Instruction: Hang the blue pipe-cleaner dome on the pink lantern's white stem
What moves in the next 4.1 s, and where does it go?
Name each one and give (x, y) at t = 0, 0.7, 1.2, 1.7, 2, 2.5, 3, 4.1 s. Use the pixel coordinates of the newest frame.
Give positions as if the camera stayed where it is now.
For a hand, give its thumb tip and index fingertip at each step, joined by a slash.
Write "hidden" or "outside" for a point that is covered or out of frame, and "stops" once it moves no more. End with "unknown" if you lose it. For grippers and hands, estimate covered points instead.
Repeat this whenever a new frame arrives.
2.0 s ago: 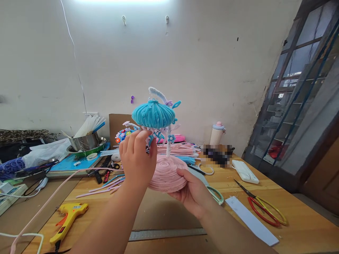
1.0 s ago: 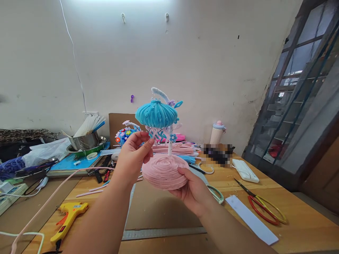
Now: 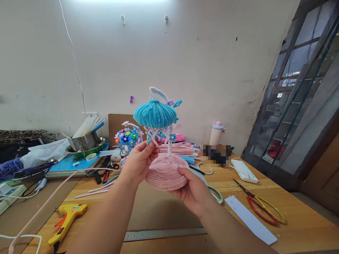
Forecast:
pipe-cleaner lantern with pink base and blue dome: (162, 147) (163, 147) (163, 147) (163, 147) (164, 147) (163, 147) (162, 149) (167, 154)
left hand: (157, 142)/(157, 143) (153, 143)/(148, 142) (153, 143)/(152, 145) (159, 149)/(159, 150) (157, 149)/(157, 150) (154, 142)/(154, 148) (151, 148)/(150, 153) (144, 150)/(143, 145)
right hand: (177, 169)/(173, 165) (177, 169)/(174, 165) (178, 169)/(175, 165) (177, 170)/(175, 166) (177, 170)/(174, 165) (178, 171)/(174, 167) (178, 173)/(175, 169) (184, 175)/(173, 172)

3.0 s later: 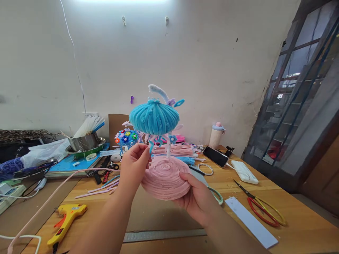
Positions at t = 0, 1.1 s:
pipe-cleaner lantern with pink base and blue dome: (162, 150) (167, 154)
left hand: (151, 149)/(150, 153) (143, 150)/(142, 146)

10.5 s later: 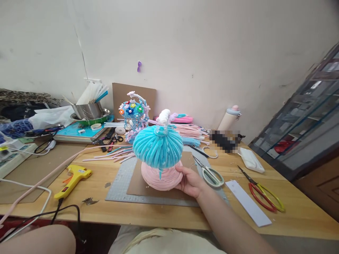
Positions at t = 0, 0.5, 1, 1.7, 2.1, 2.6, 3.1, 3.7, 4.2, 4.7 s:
pipe-cleaner lantern with pink base and blue dome: (160, 155) (164, 150) (156, 151) (157, 143) (129, 133) (131, 135) (146, 142) (162, 146) (164, 149) (162, 150)
right hand: (175, 168)/(170, 168) (174, 170)/(171, 164) (172, 171)/(175, 161) (165, 176)/(166, 163) (162, 206)/(154, 184) (166, 165)/(165, 155) (176, 149)/(171, 145) (175, 178)/(173, 151) (173, 182)/(173, 156) (189, 163)/(185, 159)

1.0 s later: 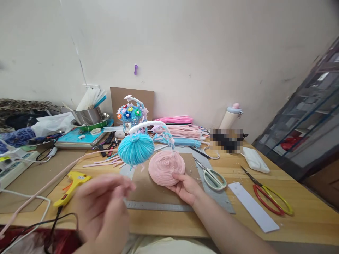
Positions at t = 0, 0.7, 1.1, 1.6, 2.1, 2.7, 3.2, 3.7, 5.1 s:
pipe-cleaner lantern with pink base and blue dome: (155, 155) (155, 146) (126, 138) (129, 140) (144, 146) (160, 149) (162, 152) (161, 153) (166, 149)
left hand: (120, 185)/(119, 178) (151, 167)/(152, 165) (134, 161)/(135, 156) (128, 164)/(130, 160) (143, 165)/(144, 161) (156, 164)/(157, 162) (154, 166)/(153, 167) unknown
right hand: (172, 174)/(174, 163) (163, 180)/(165, 167) (160, 213)/(153, 190) (166, 168)/(164, 158) (175, 152)/(170, 148) (174, 182)/(172, 154) (173, 186)/(172, 158) (188, 167)/(184, 162) (179, 133)/(174, 129)

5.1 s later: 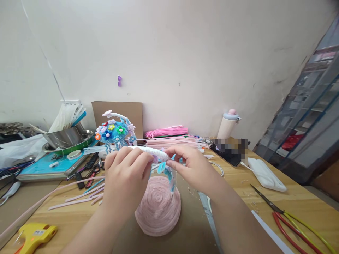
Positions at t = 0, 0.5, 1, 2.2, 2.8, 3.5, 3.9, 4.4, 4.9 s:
pipe-cleaner lantern with pink base and blue dome: (155, 186) (151, 187) (146, 189) (149, 185) (151, 183) (151, 182) (150, 184) (151, 185) (160, 185)
left hand: (148, 159)/(150, 163) (128, 156)/(131, 156) (122, 153)/(125, 147) (85, 149)/(97, 141) (75, 158)/(91, 151) (131, 186)/(132, 183) (142, 186)/(144, 182) (140, 204)/(144, 190) (141, 208)/(141, 194)
right hand: (169, 163)/(162, 158) (170, 161)/(161, 157) (168, 160)/(160, 153) (180, 201)/(182, 182) (165, 226)/(178, 188) (165, 223)/(178, 186) (178, 242)/(182, 211) (183, 234)/(178, 195) (175, 203)/(170, 186)

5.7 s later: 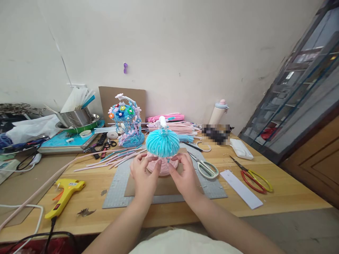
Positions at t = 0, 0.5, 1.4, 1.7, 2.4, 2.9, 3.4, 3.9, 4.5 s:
left hand: (159, 160)/(157, 160) (159, 155)/(159, 156) (158, 156)/(157, 159) (150, 156)/(151, 157) (147, 143)/(148, 143) (156, 156)/(157, 153) (158, 162)/(157, 162) (157, 159)/(156, 161) (155, 155)/(155, 153)
right hand: (169, 163)/(172, 162) (164, 160)/(163, 160) (168, 156)/(169, 157) (167, 157)/(170, 157) (170, 150)/(169, 147) (160, 164)/(161, 162) (160, 165)/(162, 165) (166, 158)/(160, 159) (161, 163)/(160, 159)

